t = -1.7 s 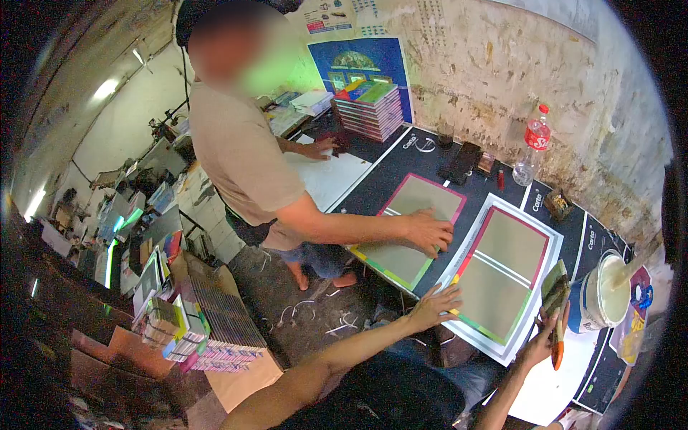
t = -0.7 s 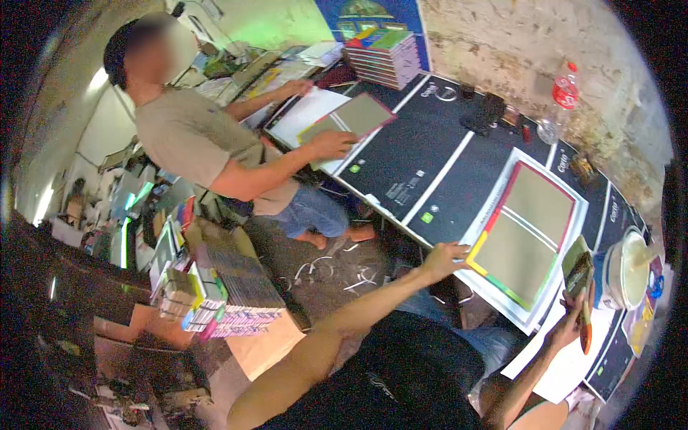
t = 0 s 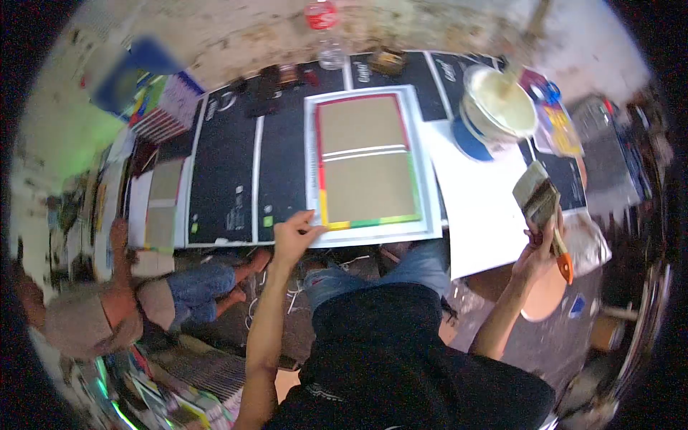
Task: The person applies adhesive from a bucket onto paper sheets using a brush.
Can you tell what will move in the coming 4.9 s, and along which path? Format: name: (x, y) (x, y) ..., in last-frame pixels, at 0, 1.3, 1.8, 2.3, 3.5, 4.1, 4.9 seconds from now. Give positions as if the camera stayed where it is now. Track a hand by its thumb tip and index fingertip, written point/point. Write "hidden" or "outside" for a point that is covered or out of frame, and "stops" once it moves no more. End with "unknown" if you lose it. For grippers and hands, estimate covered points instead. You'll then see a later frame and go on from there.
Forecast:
wide brush with orange-tipped handle: (546, 217) (570, 240) (608, 204) (339, 133) (343, 122) (384, 110) (390, 70)
left hand: (323, 227)/(315, 217) (374, 135)/(363, 110) (369, 137)/(359, 118) (300, 200)/(288, 202) (287, 180)/(274, 194) (174, 46)/(150, 38) (274, 210)/(258, 201)
right hand: (550, 222)/(555, 209) (570, 244)/(573, 241) (593, 207)/(608, 201) (344, 154)/(340, 148) (333, 140)/(341, 139) (399, 99)/(390, 96) (404, 65)/(393, 61)

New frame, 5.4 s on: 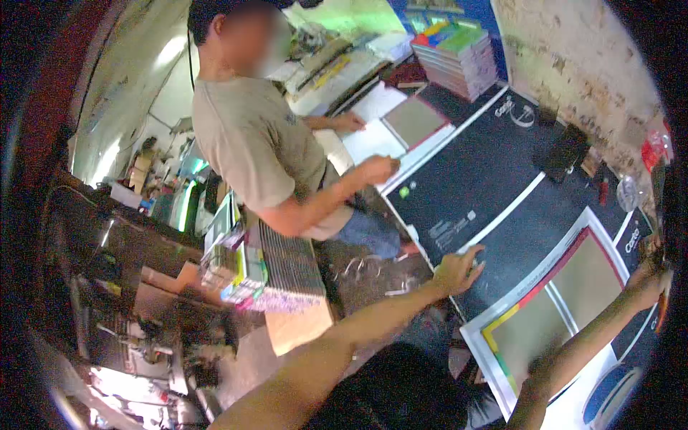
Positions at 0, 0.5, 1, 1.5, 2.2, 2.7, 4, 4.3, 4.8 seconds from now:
wide brush with orange-tipped handle: (660, 274) hidden hidden hidden hidden hidden hidden (624, 356) (609, 372)
left hand: (481, 266)/(481, 247) (484, 268)/(481, 249) (478, 267)/(474, 245) (481, 266)/(479, 249) (482, 267)/(481, 254) (480, 266)/(481, 256) (485, 258)/(491, 252) (530, 332)/(534, 331) (534, 326)/(534, 327)

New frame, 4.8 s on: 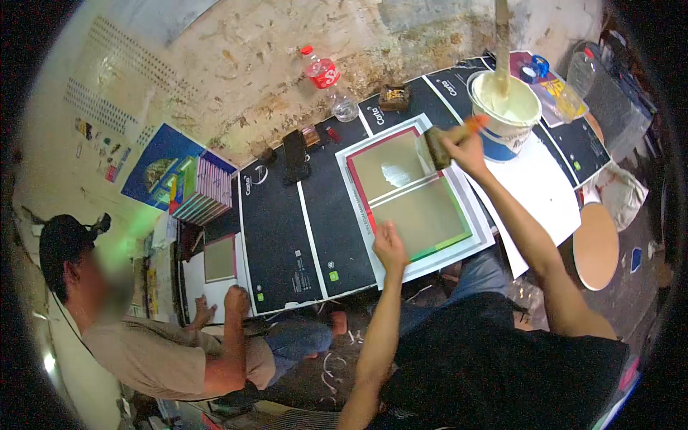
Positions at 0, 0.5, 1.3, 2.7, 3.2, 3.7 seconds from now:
wide brush with orange-tipped handle: (449, 141) (465, 188) (408, 206) (479, 170) (412, 142) (401, 122)
left hand: (384, 221)/(391, 222) (367, 226)/(384, 230) (367, 229)/(383, 232) (381, 221)/(394, 233) stops
right hand: (439, 139)/(448, 143) (449, 186)/(459, 184) (419, 210)/(407, 212) (464, 174)/(473, 177) (409, 157)/(409, 145) (401, 121)/(406, 116)

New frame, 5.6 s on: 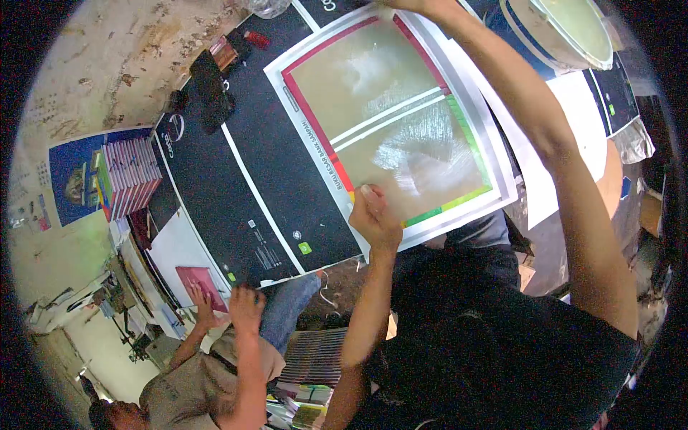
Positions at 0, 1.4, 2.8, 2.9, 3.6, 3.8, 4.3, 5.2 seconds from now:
wide brush with orange-tipped handle: hidden (414, 102) (497, 86) (438, 80) (313, 69) (242, 45) (316, 123) (364, 218)
left hand: (368, 187)/(380, 194) (347, 210)/(376, 198) (357, 194)/(379, 192) (357, 193)/(378, 192) (376, 191)/(378, 195) (367, 194)/(373, 197) (302, 29)/(310, 56) (317, 82)/(308, 63)
right hand: outside (403, 119)/(409, 105) (478, 95)/(479, 84) (437, 82)/(438, 70) (318, 72)/(311, 59) (252, 35)/(250, 30) (312, 115)/(287, 115) (373, 214)/(353, 198)

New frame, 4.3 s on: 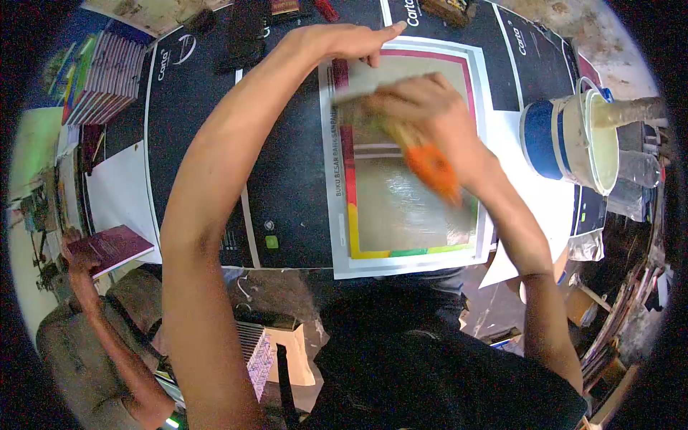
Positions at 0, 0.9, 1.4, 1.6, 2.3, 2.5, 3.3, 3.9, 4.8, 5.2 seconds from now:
wide brush with orange-tipped handle: (396, 131) (372, 239) (373, 307) (375, 302) (360, 275) (410, 278) (452, 257) (487, 261) (508, 150) (484, 76)
left hand: (401, 30)/(376, 55) (374, 83)/(370, 60) (374, 85)/(372, 62) (374, 85)/(369, 66) (373, 85)/(368, 61) (372, 84)/(368, 65) (369, 77)/(365, 62) (372, 77)/(365, 65) (375, 242)/(361, 205) (409, 256)/(407, 230)
right hand: (395, 121)/(369, 105) (380, 237)/(371, 215) (382, 297)/(363, 281) (382, 300)/(366, 286) (368, 281)/(351, 263) (405, 276)/(389, 256) (458, 254)/(438, 237) (492, 270)/(479, 255) (502, 148)/(510, 138) (488, 79)/(483, 66)

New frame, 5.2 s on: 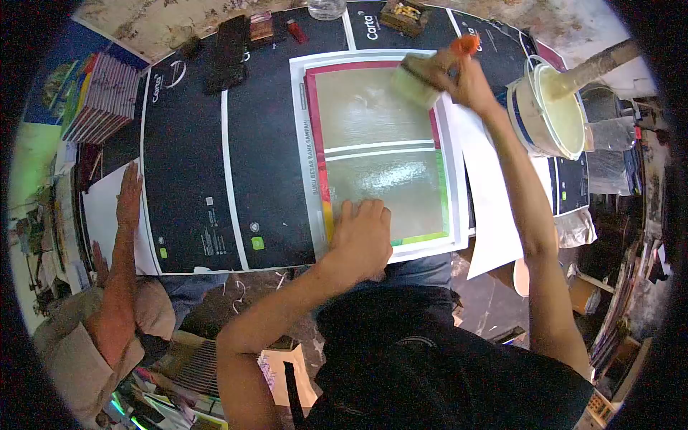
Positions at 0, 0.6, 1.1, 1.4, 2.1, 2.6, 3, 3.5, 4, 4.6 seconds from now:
wide brush with orange-tipped handle: (434, 72) (334, 59) (333, 46) (348, 120) (440, 165) (486, 161) (469, 191) (507, 261) (534, 264) (611, 125)
cardboard book cover with red, yellow and green edges: (380, 149) (380, 149) (380, 149) (380, 149) (382, 154) (374, 153) (375, 153) (372, 151) (215, 194) (195, 221)
left hand: (384, 241)/(379, 217) (381, 238)/(376, 216) (381, 237)/(373, 213) (361, 242)/(349, 211) (329, 163)/(311, 161) (317, 158)/(307, 161) (318, 158)/(313, 162) (315, 159)/(309, 165) (172, 207)/(171, 214) (240, 221)/(232, 206)
right hand: (438, 73)/(432, 63) (333, 50)/(333, 45) (342, 51)/(333, 42) (340, 142)/(338, 125) (447, 166)/(432, 153) (469, 173)/(473, 166) (458, 190)/(461, 189) (503, 256)/(505, 258) (541, 264)/(537, 262) (625, 135)/(619, 119)

